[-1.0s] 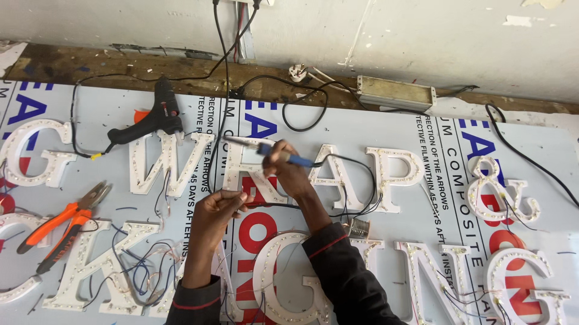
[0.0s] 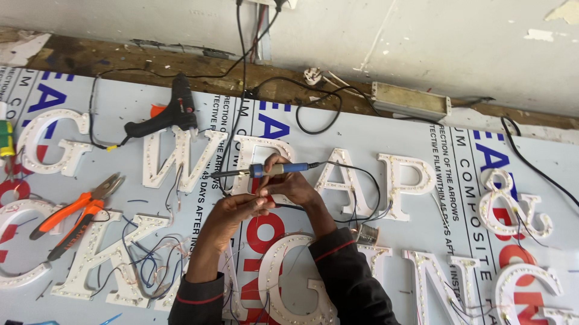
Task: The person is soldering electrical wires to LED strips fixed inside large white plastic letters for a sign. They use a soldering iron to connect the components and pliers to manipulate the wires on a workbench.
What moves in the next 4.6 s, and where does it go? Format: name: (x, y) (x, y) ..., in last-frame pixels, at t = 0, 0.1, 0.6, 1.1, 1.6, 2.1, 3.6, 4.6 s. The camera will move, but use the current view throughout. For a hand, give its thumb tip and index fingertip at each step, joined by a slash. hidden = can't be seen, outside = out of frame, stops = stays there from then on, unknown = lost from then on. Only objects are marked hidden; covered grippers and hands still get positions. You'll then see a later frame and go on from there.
blue soldering iron: (262, 170) (262, 169) (260, 169) (260, 165) (258, 168) (259, 167) (277, 159) (276, 160)
short thin wire: (261, 199) (262, 197) (260, 196) (260, 194) (257, 193) (253, 195) (232, 188) (233, 187)
left hand: (262, 202)/(269, 202) (265, 201)/(267, 201) (264, 199)/(271, 201) (266, 194)/(262, 197) (258, 199)/(259, 195) (253, 200)/(256, 196) (235, 185)/(234, 185) (235, 186)/(235, 185)
right hand: (261, 194)/(267, 171) (260, 191)/(268, 171) (259, 195)/(266, 176) (258, 186)/(265, 170) (257, 187)/(265, 170) (260, 186)/(267, 170) (280, 149)/(281, 158) (279, 151)/(280, 159)

